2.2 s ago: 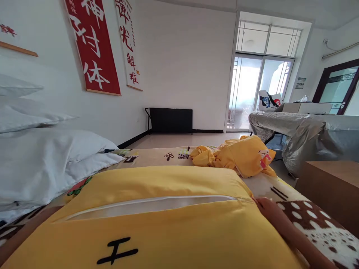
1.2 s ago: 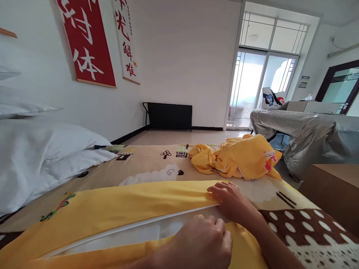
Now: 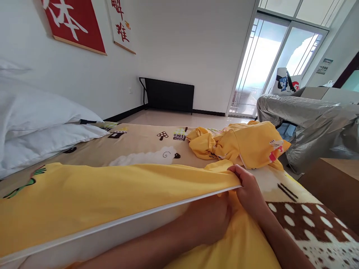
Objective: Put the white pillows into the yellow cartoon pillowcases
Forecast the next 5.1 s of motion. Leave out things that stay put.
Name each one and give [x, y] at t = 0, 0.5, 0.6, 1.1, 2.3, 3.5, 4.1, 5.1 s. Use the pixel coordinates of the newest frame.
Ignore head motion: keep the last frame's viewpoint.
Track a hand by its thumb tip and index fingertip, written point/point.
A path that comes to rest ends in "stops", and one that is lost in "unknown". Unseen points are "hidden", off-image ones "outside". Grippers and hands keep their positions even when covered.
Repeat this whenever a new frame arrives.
yellow cartoon pillowcase: [140, 202] [143, 204] [144, 203] [145, 200] [148, 202] stops
left hand: [232, 203]/[231, 197] [231, 205]/[226, 210] [233, 207]/[226, 213] [236, 200]/[234, 188] [238, 195]/[243, 187] unknown
right hand: [235, 187]/[227, 178] [225, 188]/[220, 177] [237, 185]/[227, 180] [232, 183]/[228, 178] [241, 189]/[234, 183] [243, 189]/[232, 175] [238, 187]/[233, 177] [238, 183]/[233, 172]

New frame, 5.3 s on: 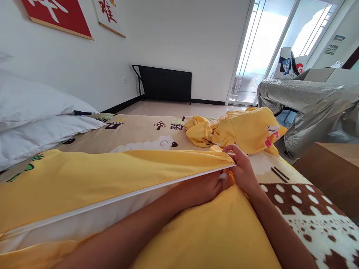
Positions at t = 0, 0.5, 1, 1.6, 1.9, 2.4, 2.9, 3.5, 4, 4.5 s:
left hand: [227, 177]/[229, 172] [223, 171]/[228, 168] [222, 169]/[230, 168] [224, 173]/[230, 172] [225, 177]/[231, 169] [222, 185]/[231, 174] [218, 184]/[227, 175] [217, 193]/[229, 196] [218, 192]/[223, 190] [216, 183]/[217, 181]
right hand: [225, 166]/[224, 157] [231, 170]/[222, 158] [227, 169]/[220, 162] [227, 169]/[224, 169] [226, 168]/[224, 163] [224, 177]/[223, 173] [228, 175]/[226, 171] [222, 170]/[224, 163] [222, 166]/[225, 163] [220, 165]/[224, 161]

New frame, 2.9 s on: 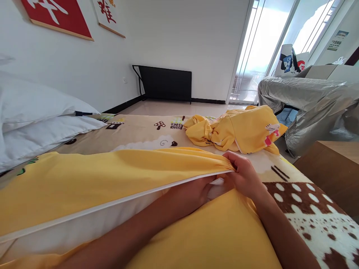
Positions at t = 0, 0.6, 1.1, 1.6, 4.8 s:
yellow cartoon pillowcase: [140, 187] [139, 187] [139, 188] [138, 187] [132, 193]
left hand: [216, 183]/[225, 174] [215, 192]/[227, 195] [216, 191]/[221, 189] [214, 182]/[216, 180] unknown
right hand: [227, 174]/[224, 170] [220, 169]/[222, 162] [220, 165]/[223, 162] [218, 164]/[222, 160] [219, 174]/[216, 172]

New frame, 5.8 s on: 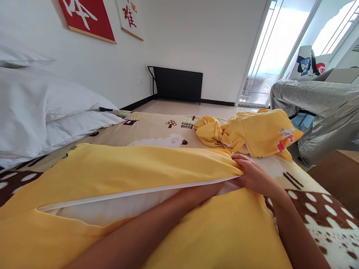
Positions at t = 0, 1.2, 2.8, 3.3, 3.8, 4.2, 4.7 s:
yellow cartoon pillowcase: [153, 184] [154, 188] [158, 192] [157, 192] [158, 192] [157, 193] [159, 194]
white pillow: [137, 203] [137, 208] [140, 215] [140, 216] [140, 215] [138, 216] [141, 218]
left hand: [224, 172]/[225, 165] [223, 189]/[225, 194] [241, 215]/[237, 219] [240, 217]/[237, 218] [238, 213]/[234, 220] [231, 214]/[226, 222] [238, 231]/[231, 238]
right hand: [229, 177]/[226, 169] [233, 163]/[233, 161] [241, 151]/[242, 155] [237, 154]/[236, 154] [238, 152]/[235, 153] [239, 155]/[237, 155] [235, 156]/[233, 155]

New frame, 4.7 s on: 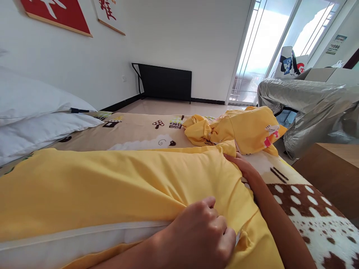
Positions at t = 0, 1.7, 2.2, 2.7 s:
yellow cartoon pillowcase: [139, 205] outside [16, 216] hidden
white pillow: [115, 237] outside outside hidden

